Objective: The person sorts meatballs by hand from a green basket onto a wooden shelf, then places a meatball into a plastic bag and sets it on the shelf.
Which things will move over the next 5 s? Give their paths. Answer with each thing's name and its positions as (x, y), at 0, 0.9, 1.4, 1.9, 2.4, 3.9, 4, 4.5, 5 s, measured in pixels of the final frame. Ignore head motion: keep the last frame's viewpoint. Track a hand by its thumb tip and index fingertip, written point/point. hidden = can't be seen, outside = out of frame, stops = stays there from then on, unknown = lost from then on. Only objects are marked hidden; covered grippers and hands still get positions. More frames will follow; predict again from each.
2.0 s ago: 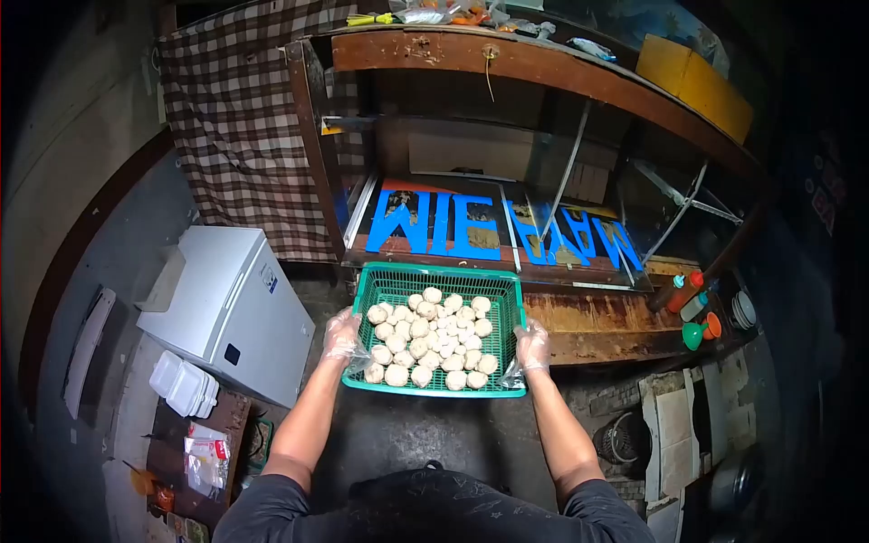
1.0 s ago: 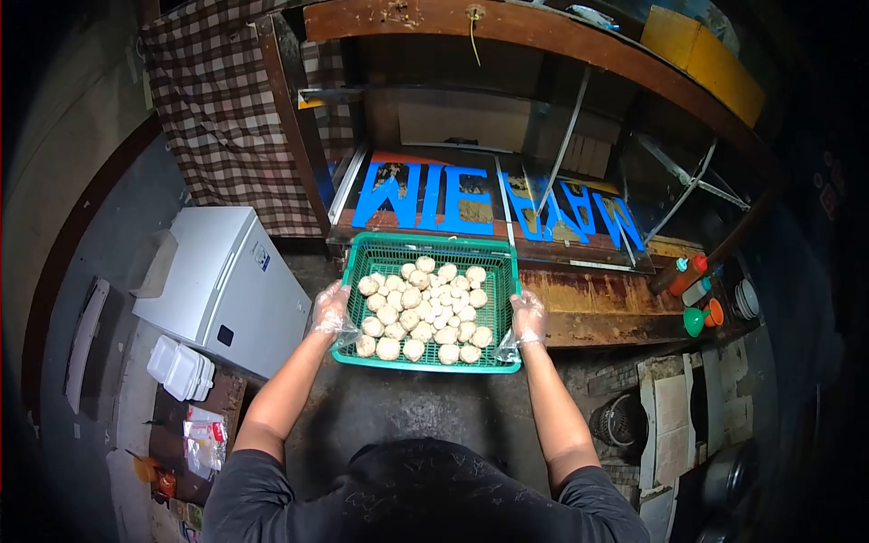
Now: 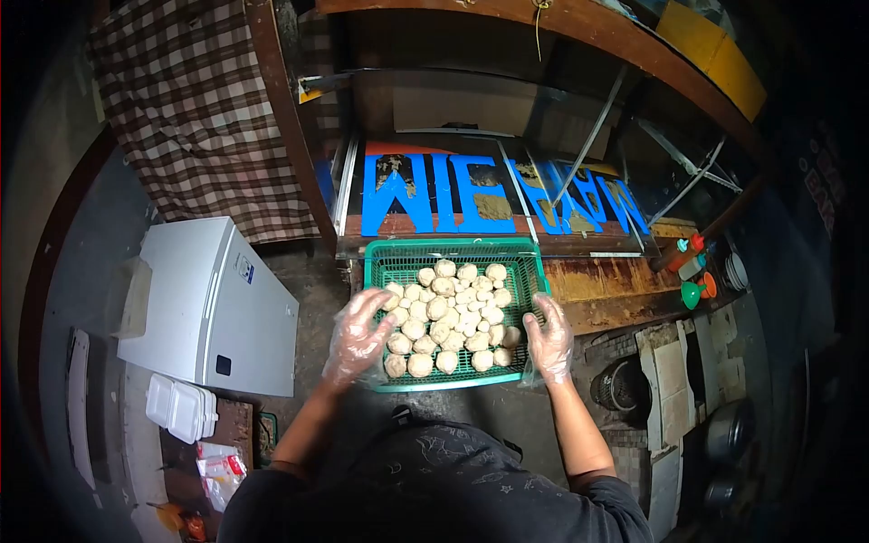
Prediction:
pale round meatball: hidden (445, 287) (451, 290) (459, 283) (445, 284) (445, 298) (443, 299) (437, 305) (423, 292)
left hand: (392, 316)/(388, 295) (440, 297)/(433, 276) (448, 296)/(443, 282) (449, 285)/(449, 279) (438, 286)/(438, 269) (434, 300)/(434, 285) (432, 300)/(432, 286) (428, 317)/(426, 294) (415, 302)/(413, 280)
right hand: (531, 317)/(538, 299) (462, 305)/(465, 280) (461, 305)/(459, 280) (471, 286)/(466, 269) (460, 286)/(453, 272) (449, 314)/(456, 285) (447, 318)/(453, 284) (438, 323)/(445, 293) (425, 309)/(434, 280)

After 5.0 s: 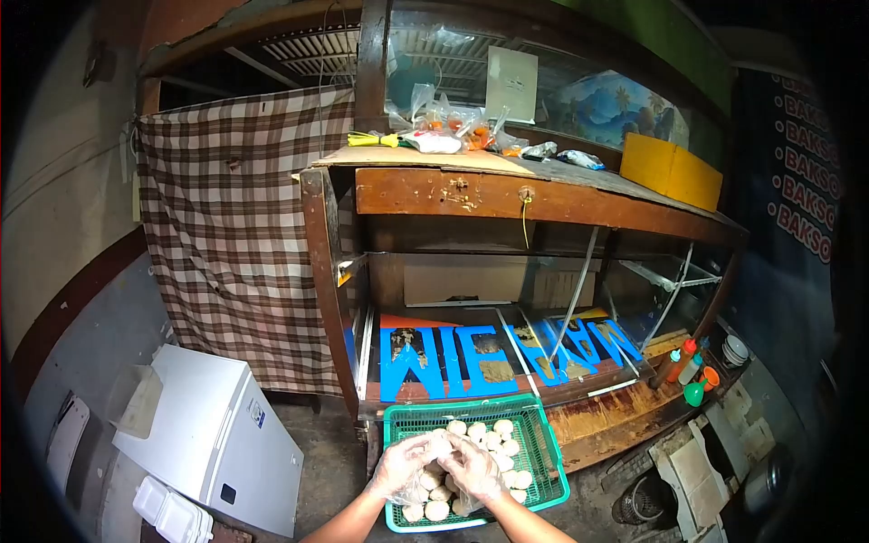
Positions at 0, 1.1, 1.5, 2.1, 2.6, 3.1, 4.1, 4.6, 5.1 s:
pale round meatball: (440, 447) (429, 326) (405, 259) (393, 245) hidden hidden hidden hidden hidden
left hand: (432, 455)/(430, 437) (423, 336)/(415, 324) (398, 266)/(390, 252) (396, 250)/(385, 240) (427, 319)/(419, 297) (427, 415)/(425, 388) (445, 476)/(437, 455) (449, 475)/(442, 459) (442, 469)/(441, 453)
right hand: (442, 460)/(449, 436) (430, 341)/(434, 319) (409, 268)/(414, 247) (400, 256)/(401, 234) (439, 314)/(439, 291) (460, 413)/(469, 381) (476, 471)/(482, 443) (466, 474)/(469, 449) (458, 466)/(456, 450)

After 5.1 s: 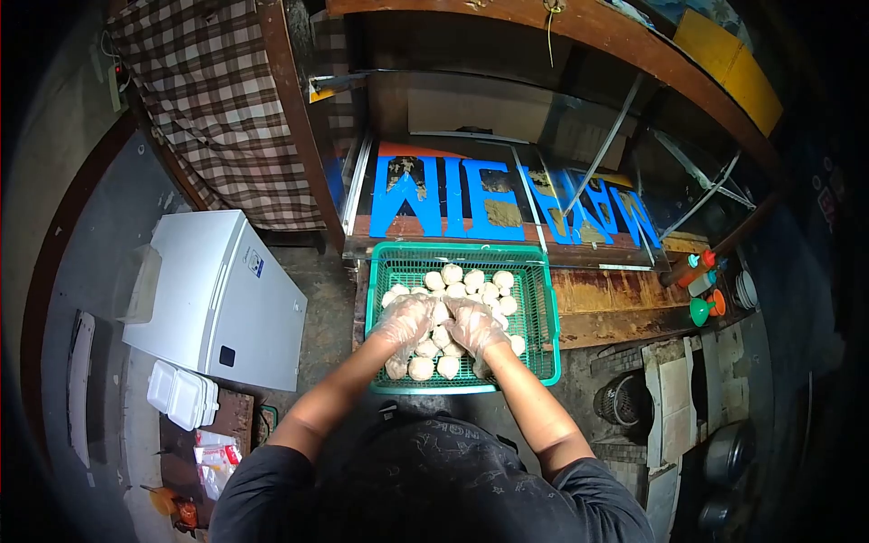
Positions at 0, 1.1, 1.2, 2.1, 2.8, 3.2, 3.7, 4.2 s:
pale round meatball: (439, 312) (433, 303) (433, 302) (432, 197) (412, 92) (405, 63) (407, 59) hidden
left hand: (432, 321)/(433, 302) (427, 310)/(429, 287) (424, 310)/(427, 286) (418, 210)/(414, 182) (404, 93)/(395, 82) (400, 66)/(393, 55) (405, 68)/(397, 58) (419, 131)/(410, 105)
right hand: (447, 320)/(448, 300) (435, 319)/(441, 290) (436, 320)/(442, 292) (441, 220)/(452, 190) (421, 102)/(432, 81) (414, 63)/(422, 50) (403, 71)/(406, 54) (444, 139)/(456, 102)

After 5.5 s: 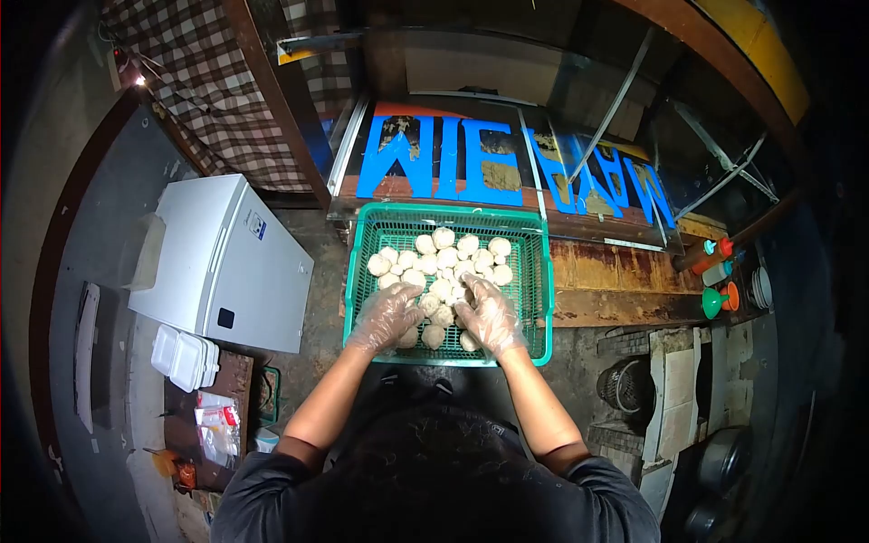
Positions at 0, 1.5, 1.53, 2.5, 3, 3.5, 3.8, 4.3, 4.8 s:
pale round meatball: (429, 304) (404, 299) (403, 299) (405, 211) (395, 72) (393, 28) (398, 14) hidden hidden
left hand: (422, 313)/(419, 290) (404, 311)/(403, 285) (405, 311)/(403, 285) (396, 225)/(396, 201) (391, 81)/(381, 66) (391, 32)/(382, 23) (396, 18)/(388, 8) (406, 43)/(395, 24) (406, 178)/(403, 145)
right hand: (460, 306)/(468, 277) (412, 306)/(414, 285) (413, 308)/(414, 288) (411, 230)/(425, 195) (400, 88)/(419, 59) (401, 38)/(414, 17) (404, 24)/(417, 5) (419, 47)/(433, 22) (439, 167)/(447, 131)

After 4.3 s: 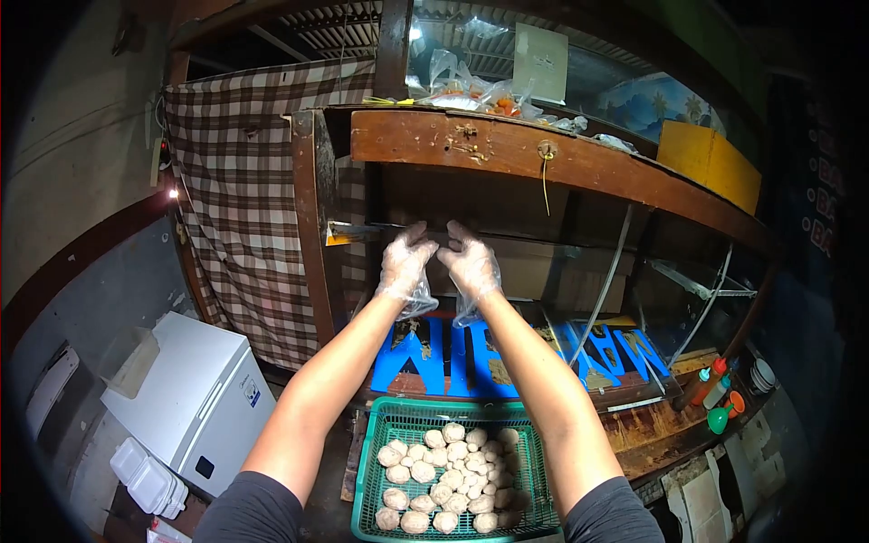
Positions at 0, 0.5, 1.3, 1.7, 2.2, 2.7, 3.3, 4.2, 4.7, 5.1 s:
pale round meatball: (440, 493) (440, 493) (440, 493) (440, 493) (440, 493) (439, 492) (436, 483) (430, 423) (436, 310) (429, 253)
left hand: (431, 245)/(421, 224) (432, 374)/(428, 343) (428, 475)/(428, 455) (433, 494)/(436, 469) (433, 495)/(435, 476) (433, 494)/(439, 479) (429, 488)/(437, 470) (415, 430)/(412, 412) (429, 325)/(419, 299) (421, 260)/(413, 245)
right hand: (442, 250)/(453, 225) (461, 364)/(468, 331) (470, 465)/(478, 443) (460, 483)/(465, 460) (443, 499)/(448, 478) (435, 500)/(443, 483) (438, 490)/(442, 470) (435, 442)/(447, 411) (442, 320)/(451, 300) (431, 263)/(442, 243)

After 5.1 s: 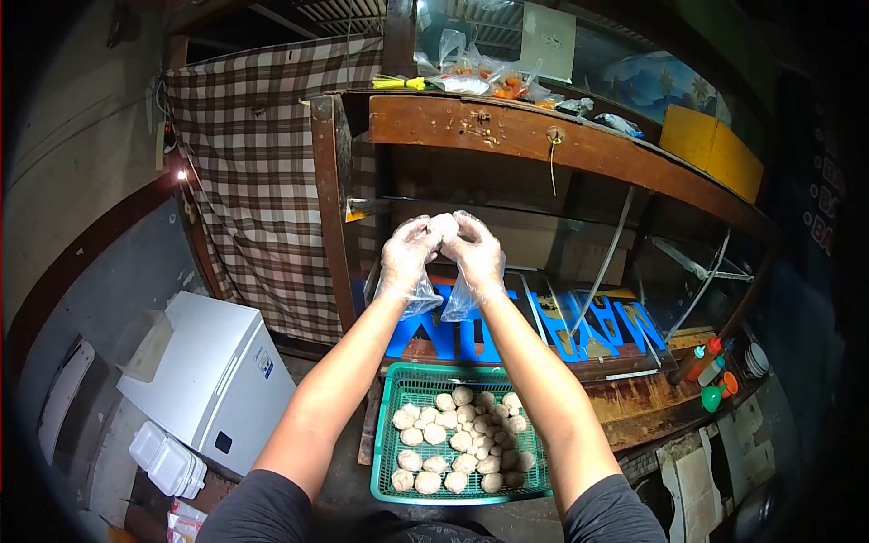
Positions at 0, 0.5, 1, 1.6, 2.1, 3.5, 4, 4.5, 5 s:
pale round meatball: (443, 227) (442, 200) (446, 192) hidden hidden hidden hidden hidden hidden
left hand: (435, 233)/(427, 219) (432, 204)/(427, 196) (444, 202)/(439, 190) (454, 255)/(448, 232) (447, 309)/(443, 280) (437, 453)/(441, 435) (429, 467)/(433, 456) (425, 460)/(430, 454) (438, 458)/(446, 443)
right hand: (444, 236)/(454, 217) (444, 206)/(455, 193) (451, 206)/(459, 185) (462, 248)/(468, 223) (475, 309)/(483, 277) (459, 452)/(458, 437) (443, 466)/(444, 452) (432, 462)/(435, 455) (439, 464)/(440, 444)

